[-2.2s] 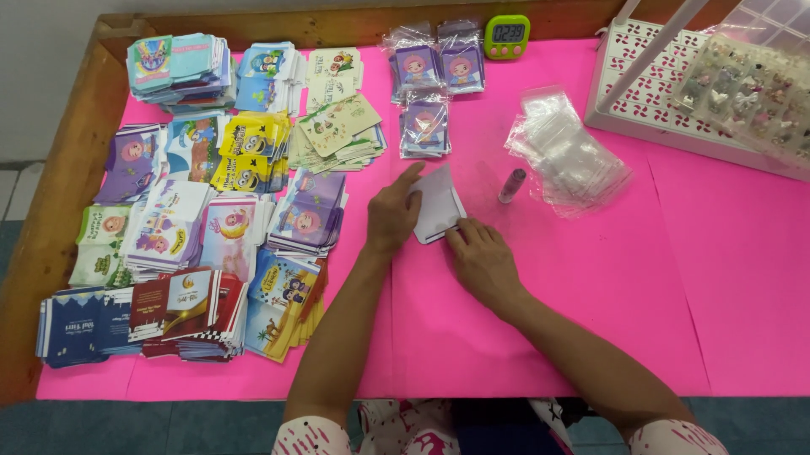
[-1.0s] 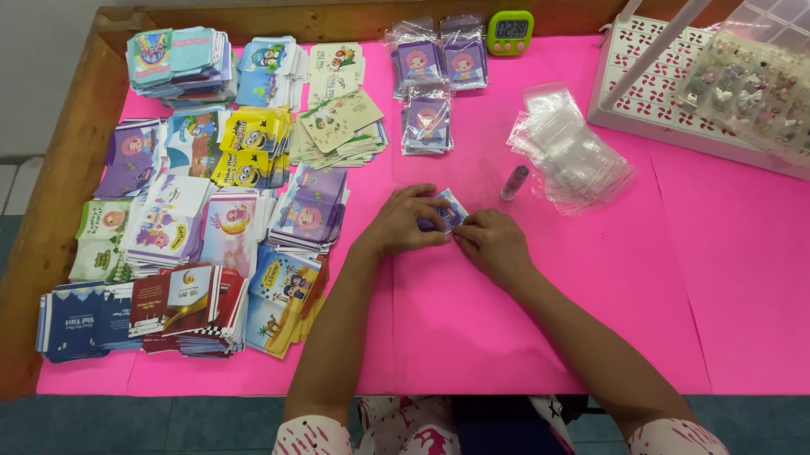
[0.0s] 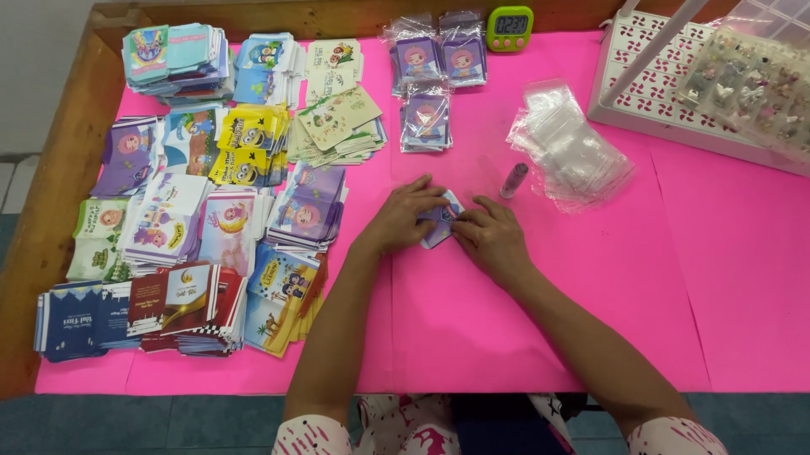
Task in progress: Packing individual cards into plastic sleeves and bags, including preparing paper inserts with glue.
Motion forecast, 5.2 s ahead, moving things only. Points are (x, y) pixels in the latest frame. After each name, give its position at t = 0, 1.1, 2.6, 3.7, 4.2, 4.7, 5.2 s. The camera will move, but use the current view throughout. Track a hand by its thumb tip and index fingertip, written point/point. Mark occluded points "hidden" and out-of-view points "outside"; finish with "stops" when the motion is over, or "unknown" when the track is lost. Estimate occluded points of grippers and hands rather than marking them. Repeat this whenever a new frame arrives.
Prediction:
purple cartoon paper envelope: (439, 217) (442, 223) (435, 219) (441, 214) (443, 195) (432, 185) (433, 180)
glue stick: (514, 179) (514, 179) (514, 179) (514, 179) (514, 179) (503, 175) (480, 140)
left hand: (434, 225)/(452, 203) (443, 216)/(451, 190) (408, 227)/(406, 221) (427, 203)/(415, 198) (438, 205)/(431, 164) (429, 194)/(433, 188) (431, 193)/(433, 182)
right hand: (456, 231)/(455, 227) (454, 234)/(456, 229) (454, 230)/(457, 229) (461, 221)/(463, 210) (468, 214)/(463, 212) (492, 184)/(506, 170) (469, 157)/(484, 140)

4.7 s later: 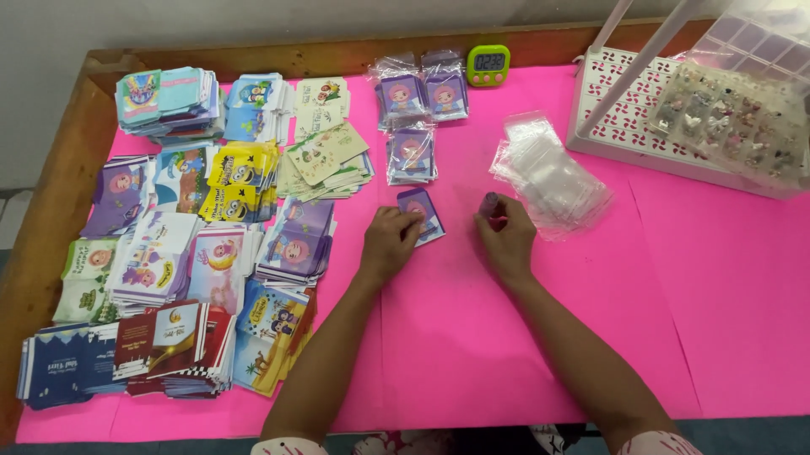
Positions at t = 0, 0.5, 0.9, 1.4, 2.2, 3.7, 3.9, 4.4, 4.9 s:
purple cartoon paper envelope: (420, 216) (421, 212) (421, 213) (421, 213) (428, 217) (421, 216) (435, 228) (433, 232) (428, 209)
glue stick: (489, 206) (465, 172) stops
clear plastic sleeve: hidden hidden hidden (547, 189) (476, 235) (437, 263) (439, 271) (433, 270) (442, 250)
left hand: (417, 225)/(421, 220) (419, 224)/(421, 213) (418, 226)/(420, 213) (417, 227)/(420, 216) (436, 235)/(428, 230) (413, 219)/(424, 219) (436, 247)/(435, 237) (434, 241)/(430, 239) (439, 246)/(432, 212)
right hand: (478, 215)/(491, 201) (455, 188)/(469, 171) (483, 197)/(484, 180) (520, 201)/(520, 200) (450, 239)/(445, 237) (459, 236)/(454, 231) (447, 249)/(448, 243) (453, 245)/(447, 229) (441, 248)/(446, 219)

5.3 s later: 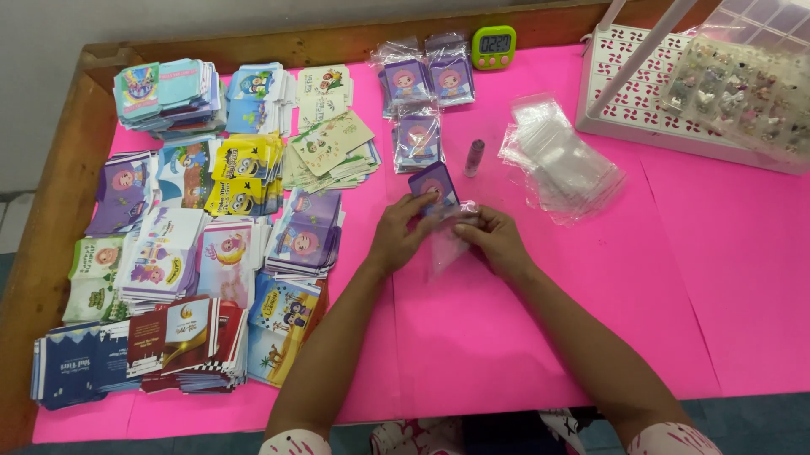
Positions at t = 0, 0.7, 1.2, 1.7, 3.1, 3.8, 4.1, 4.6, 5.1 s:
purple cartoon paper envelope: (435, 192) (432, 188) (429, 193) (429, 199) (432, 209) (439, 225) (441, 232) (443, 239) (445, 241)
left hand: (438, 219)/(439, 197) (438, 223)/(431, 186) (434, 224)/(426, 190) (433, 220)/(429, 194) (422, 215)/(415, 177) (423, 214)/(428, 195) (425, 212)/(432, 200) (433, 219)/(433, 208) (432, 213)/(432, 210)
right hand: (454, 228)/(452, 217) (449, 233)/(452, 229) (456, 223)/(453, 224) (457, 221)/(454, 224) (455, 230)/(451, 225) (451, 229)/(447, 224) (451, 231)/(448, 225) (449, 235)/(445, 224) (448, 253)/(445, 234)

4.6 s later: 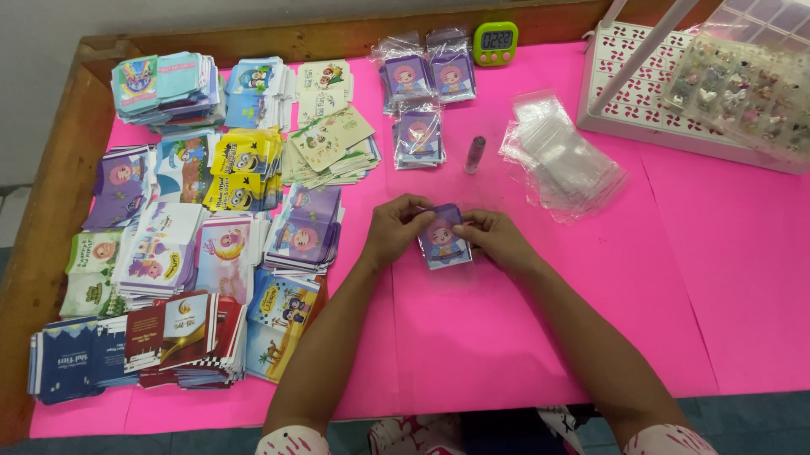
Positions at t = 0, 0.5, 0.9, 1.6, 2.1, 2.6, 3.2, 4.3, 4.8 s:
purple cartoon paper envelope: (443, 236) (444, 237) (445, 245) (446, 248) (447, 251) (449, 252) (441, 234) (426, 187) (420, 144)
clear plastic sleeve: (447, 246) (446, 244) (445, 244) (446, 244) (447, 246) (449, 246) (441, 231) (425, 181) (420, 139)
left hand: (433, 216)/(433, 205) (432, 210)/(432, 206) (431, 208)/(434, 216) (441, 221)/(440, 216) (442, 224)/(441, 218) (443, 227)/(444, 219) (428, 206)/(429, 209) (412, 204)/(395, 169) (403, 159)/(390, 130)
right hand: (449, 231)/(444, 221) (448, 250)/(445, 231) (448, 252)/(444, 231) (447, 251)/(443, 229) (448, 250)/(443, 227) (448, 251)/(444, 228) (453, 240)/(448, 227) (456, 223)/(459, 200) (455, 225)/(452, 213)

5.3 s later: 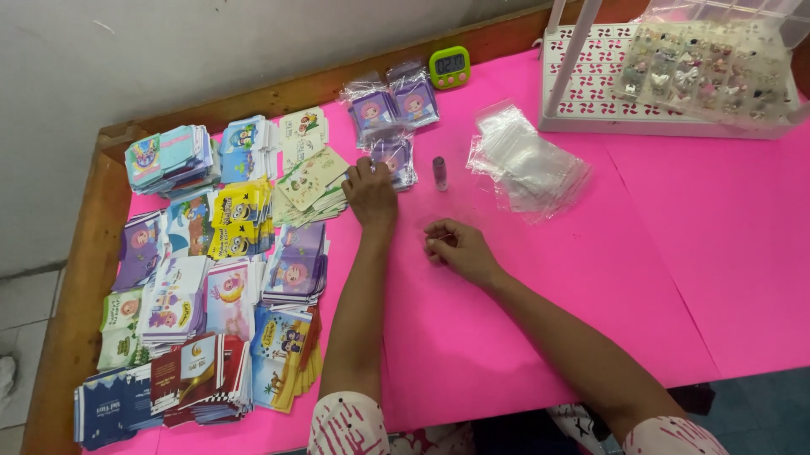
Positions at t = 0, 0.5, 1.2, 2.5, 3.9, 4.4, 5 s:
glue stick: (440, 173) (440, 173) (440, 173) (440, 173) (451, 191) (449, 197) (440, 205)
unfolded paper envelope with white inside: (294, 260) (294, 260) (294, 260) (288, 262) (403, 228) stops
left hand: (380, 172)/(380, 173) (388, 190)/(385, 172) (393, 204)/(392, 184) (311, 233)/(319, 236) (377, 213)/(361, 193) (384, 231)/(360, 198) (378, 248)/(393, 225)
right hand: (431, 243)/(425, 234) (431, 242)/(425, 234) (435, 239)/(431, 232) (428, 190)/(449, 163) (455, 192)/(459, 180) (457, 196)/(461, 174) (446, 207)/(447, 183)

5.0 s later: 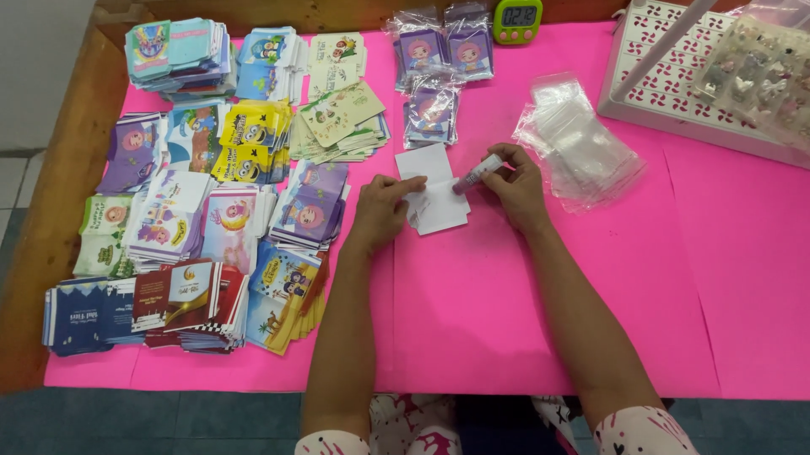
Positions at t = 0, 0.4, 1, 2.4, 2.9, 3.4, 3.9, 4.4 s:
glue stick: (478, 173) (478, 173) (488, 168) (478, 174) (469, 177) (468, 177) (468, 182) (473, 195)
left hand: (401, 205)/(423, 184) (402, 200)/(422, 191) (393, 192)/(407, 169) (396, 199)/(406, 186) (392, 196)/(402, 179) (396, 199)/(400, 193) (438, 231)/(437, 202) (439, 231)/(437, 202)
right hand: (484, 177)/(492, 151) (484, 175)/(489, 151) (494, 168)/(502, 145) (483, 176)/(489, 151) (468, 184)/(471, 155) (466, 182)/(467, 155) (468, 186)/(464, 161) (472, 200)/(469, 176)

